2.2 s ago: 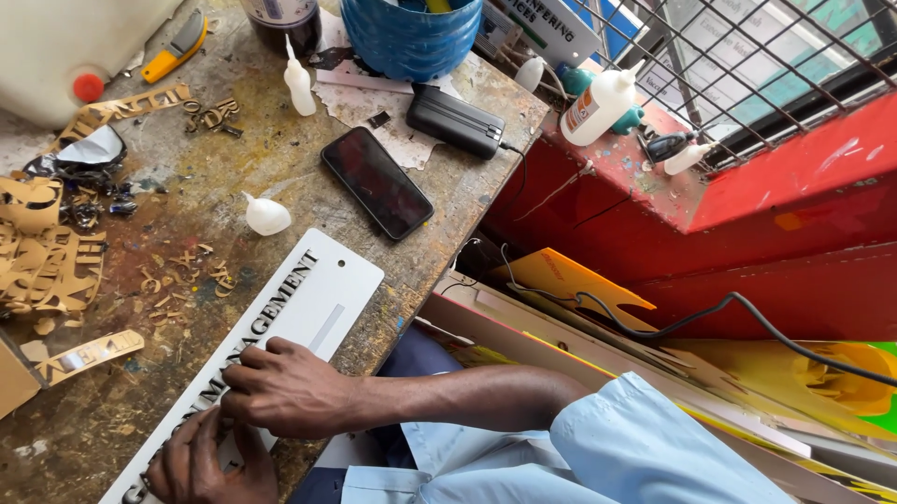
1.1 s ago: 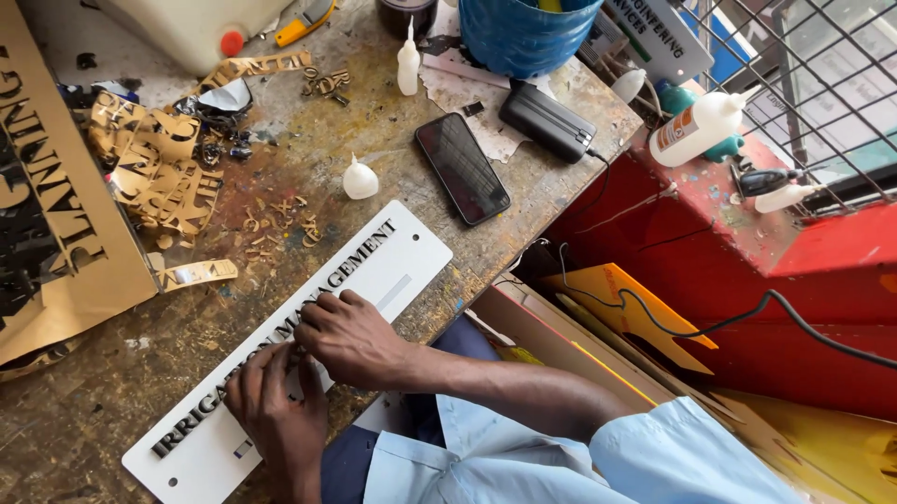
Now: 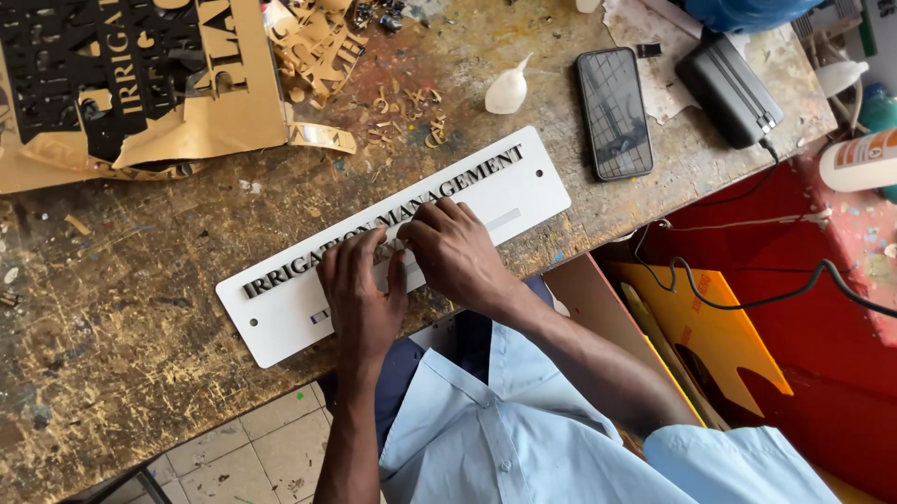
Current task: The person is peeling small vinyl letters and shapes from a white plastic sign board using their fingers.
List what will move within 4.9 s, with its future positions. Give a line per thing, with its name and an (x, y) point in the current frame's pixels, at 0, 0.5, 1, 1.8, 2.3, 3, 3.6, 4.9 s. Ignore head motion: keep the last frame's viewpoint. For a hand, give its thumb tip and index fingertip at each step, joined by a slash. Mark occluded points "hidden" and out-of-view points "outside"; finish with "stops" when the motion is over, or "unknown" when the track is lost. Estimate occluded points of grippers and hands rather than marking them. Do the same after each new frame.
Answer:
left hand: (401, 253)/(386, 227) (397, 254)/(384, 229) (399, 253)/(387, 228) (396, 254)/(385, 231) (399, 256)/(386, 230) (400, 256)/(387, 230) (400, 257)/(387, 230) (352, 270)/(345, 241)
right hand: (409, 243)/(403, 237) (409, 242)/(402, 242) (412, 238)/(405, 243) (411, 238)/(401, 236) (407, 238)/(401, 240) (410, 241)/(406, 242) (406, 239)/(402, 242) (388, 255)/(388, 260)

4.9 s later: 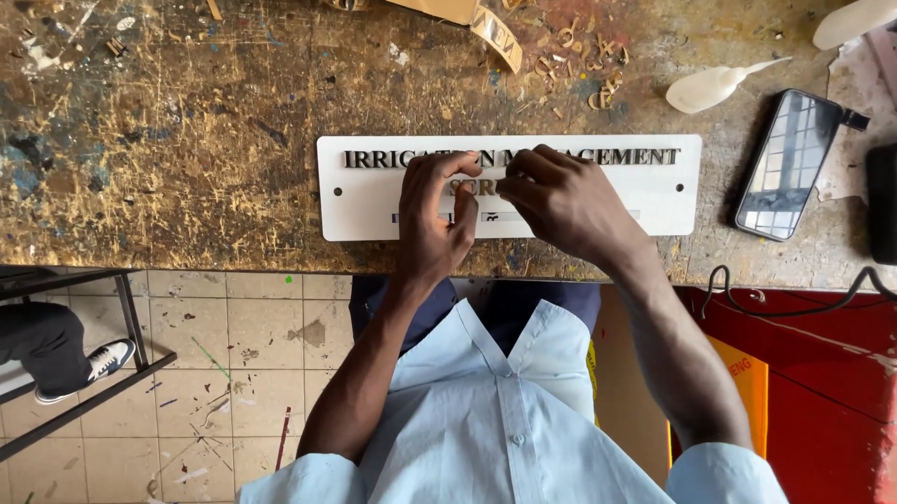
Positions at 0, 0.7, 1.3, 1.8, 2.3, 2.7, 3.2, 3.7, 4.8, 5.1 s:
left hand: (462, 189)/(478, 156) (466, 188)/(482, 161) (468, 190)/(483, 164) (469, 189)/(485, 165) (469, 189)/(485, 165) (469, 188)/(485, 164) (469, 190)/(486, 163) (468, 188)/(484, 166) (436, 190)/(444, 158) (442, 195)/(445, 163)
right hand: (505, 192)/(501, 197) (513, 191)/(502, 189) (536, 193)/(520, 199) (517, 192)/(510, 196) (509, 195)/(499, 196) (510, 187)/(502, 189) (514, 193)/(504, 195) (518, 155)/(516, 157) (487, 175)/(477, 178) (469, 172)/(456, 180)

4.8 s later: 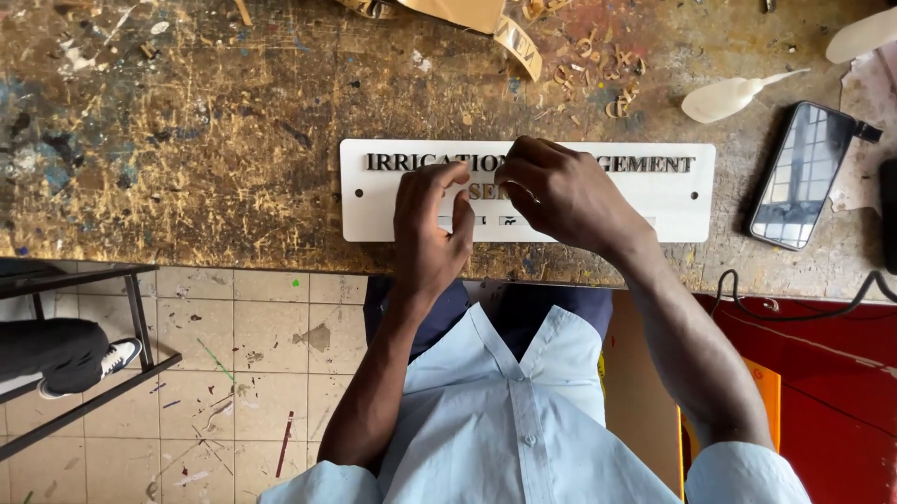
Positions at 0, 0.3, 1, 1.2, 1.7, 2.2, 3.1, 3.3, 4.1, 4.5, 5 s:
brown paper letter film (S shape): (474, 192) (474, 192) (471, 189) (471, 191) (471, 191) (493, 179) (521, 147) hidden hidden hidden hidden
left hand: (458, 195)/(468, 164) (462, 200)/(468, 169) (464, 202)/(463, 172) (464, 201)/(457, 169) (464, 201)/(451, 160) (463, 200)/(463, 169) (461, 200)/(465, 175) stops
right hand: (508, 181)/(498, 184) (492, 178)/(478, 186) (489, 170)/(488, 181) (489, 172)/(486, 182) (486, 172)/(485, 177) (501, 173)/(502, 178) (518, 141)/(517, 140) (501, 170)/(493, 174) (498, 187)/(480, 200) (498, 196)/(482, 205) (507, 205)/(471, 204)

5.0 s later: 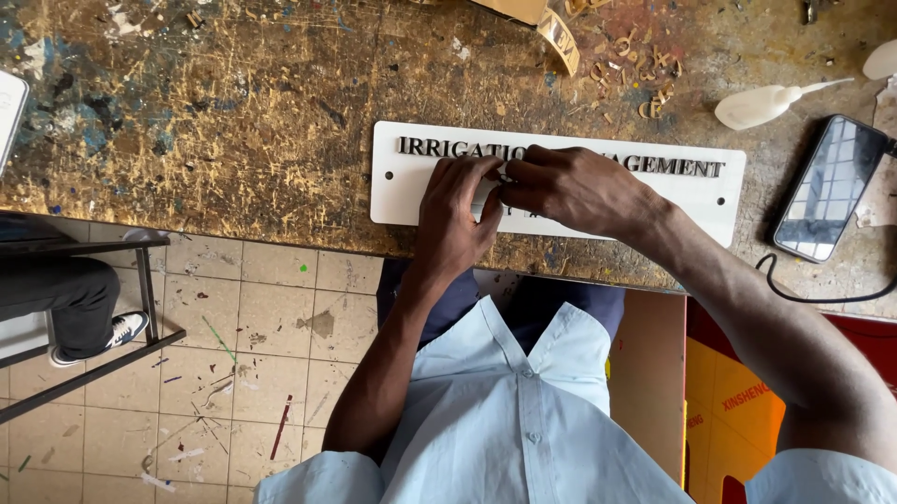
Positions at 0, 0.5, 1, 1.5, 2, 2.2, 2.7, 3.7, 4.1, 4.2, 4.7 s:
left hand: (496, 193)/(505, 162) (498, 193)/(506, 162) (499, 194)/(505, 162) (500, 192)/(506, 162) (498, 193)/(505, 160) (499, 193)/(506, 162) (498, 191)/(505, 161) (505, 192)/(524, 182) (507, 177)/(511, 185) (503, 178)/(503, 185) (505, 171)/(502, 180)
right hand: (535, 197)/(498, 194) (540, 193)/(512, 192) (528, 193)/(514, 195) (529, 187)/(512, 188) (539, 193)/(513, 193) (545, 198)/(511, 192) (542, 193)/(511, 196) (572, 193)/(559, 188) (586, 190)/(574, 187) (592, 188)/(579, 186) (594, 187)/(582, 187)

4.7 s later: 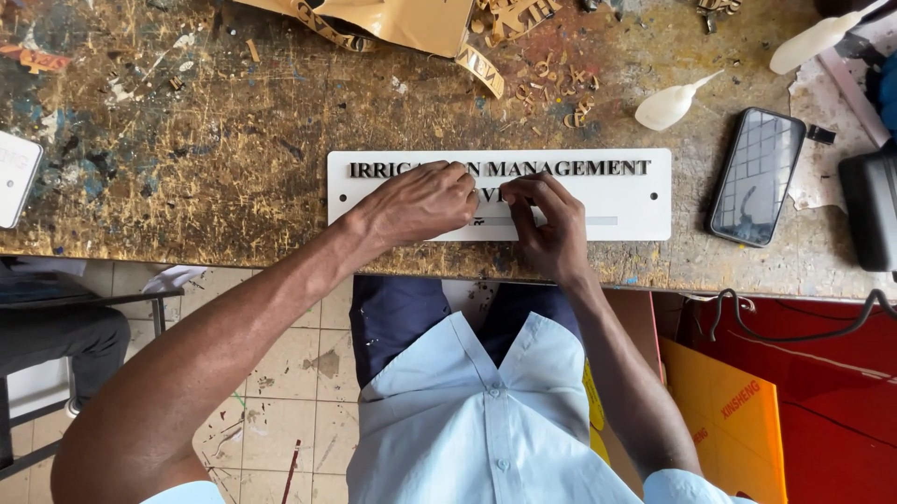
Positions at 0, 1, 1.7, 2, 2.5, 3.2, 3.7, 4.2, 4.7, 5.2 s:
brown paper letter film (E shape): (475, 197) (467, 193) (455, 190) (451, 183) (508, 95) hidden hidden hidden hidden hidden
left hand: (451, 190)/(450, 198) (456, 200)/(454, 202) (443, 198)/(459, 187) (447, 183)/(452, 179) (512, 89)/(510, 87) (451, 190)/(461, 181) (453, 200)/(455, 190) stops
right hand: (513, 192)/(499, 192) (514, 192)/(503, 190) (520, 191)/(511, 179) (520, 191)/(510, 177) (513, 201)/(500, 192) (495, 184)/(485, 182) (495, 219)/(488, 199) (484, 190)/(482, 205) (488, 209)/(492, 215) (484, 197)/(471, 195)

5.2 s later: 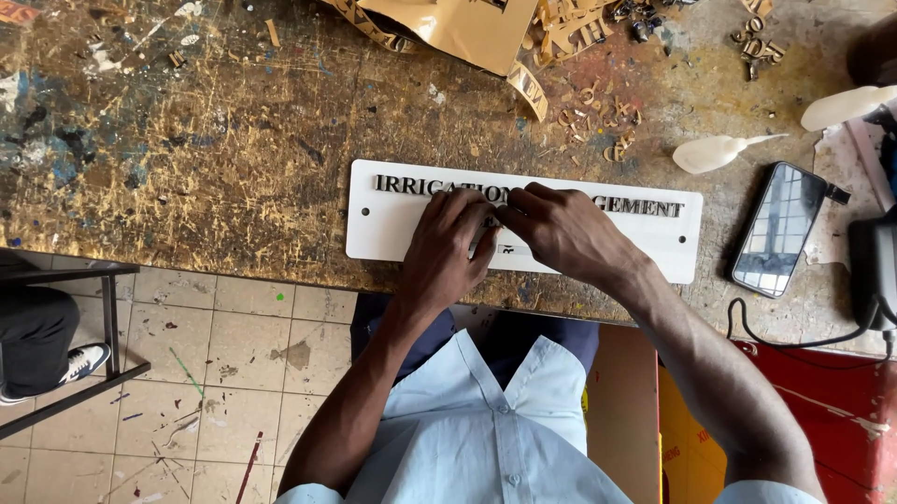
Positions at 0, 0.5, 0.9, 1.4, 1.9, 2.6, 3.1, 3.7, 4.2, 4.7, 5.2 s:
brown paper letter film (R shape): (498, 218) (503, 221) (502, 221) (500, 219) (501, 221) (499, 220) (579, 170) hidden hidden hidden hidden
left hand: (495, 228)/(493, 219) (494, 229)/(493, 218) (495, 227)/(492, 218) (496, 227)/(494, 221) (493, 229)/(491, 219) (492, 230)/(493, 216) (486, 231)/(495, 214) (469, 227)/(488, 218) (547, 245)/(550, 201) (529, 228)/(537, 208) (522, 237)/(531, 194)
right hand: (517, 224)/(498, 218) (509, 220)/(502, 218) (517, 224)/(503, 225) (514, 219)/(499, 223) (509, 219)/(501, 220) (512, 215)/(504, 218) (583, 175)/(576, 174) (614, 190)/(607, 177) (579, 253)/(574, 232) (594, 249)/(590, 231) (596, 260)/(634, 215)

